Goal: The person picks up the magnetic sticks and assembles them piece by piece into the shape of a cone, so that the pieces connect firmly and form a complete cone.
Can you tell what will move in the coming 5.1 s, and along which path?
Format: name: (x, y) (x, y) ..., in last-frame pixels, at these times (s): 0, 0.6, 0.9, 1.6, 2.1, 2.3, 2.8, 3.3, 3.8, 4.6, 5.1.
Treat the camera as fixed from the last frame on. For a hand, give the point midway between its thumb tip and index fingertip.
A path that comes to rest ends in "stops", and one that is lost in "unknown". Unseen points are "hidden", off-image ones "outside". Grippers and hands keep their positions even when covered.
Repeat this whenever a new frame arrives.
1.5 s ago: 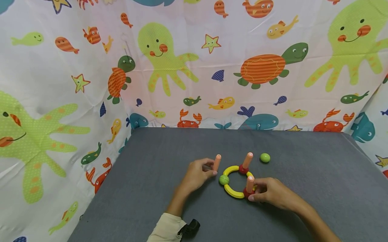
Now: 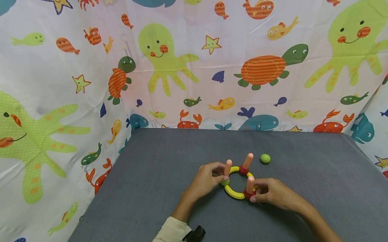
green magnetic ball: (265, 159) (265, 159) (264, 158) (265, 159) (264, 162) (265, 161) (262, 153) (257, 149) (252, 151) (247, 153) (242, 158)
right hand: (250, 194) (260, 170) (264, 157) (265, 159) (262, 161) (263, 159) (262, 152) (258, 148) (253, 151) (249, 153) (243, 158)

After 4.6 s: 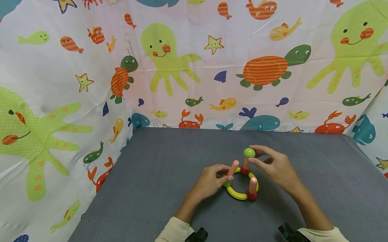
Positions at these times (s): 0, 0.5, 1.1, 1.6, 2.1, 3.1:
green magnetic ball: (249, 153) (243, 158) stops
peach magnetic stick: (253, 186) (253, 186) (253, 186) (253, 186) (253, 186) (251, 173)
right hand: (250, 153) (245, 158) (243, 159) (250, 159) (254, 173) (248, 172)

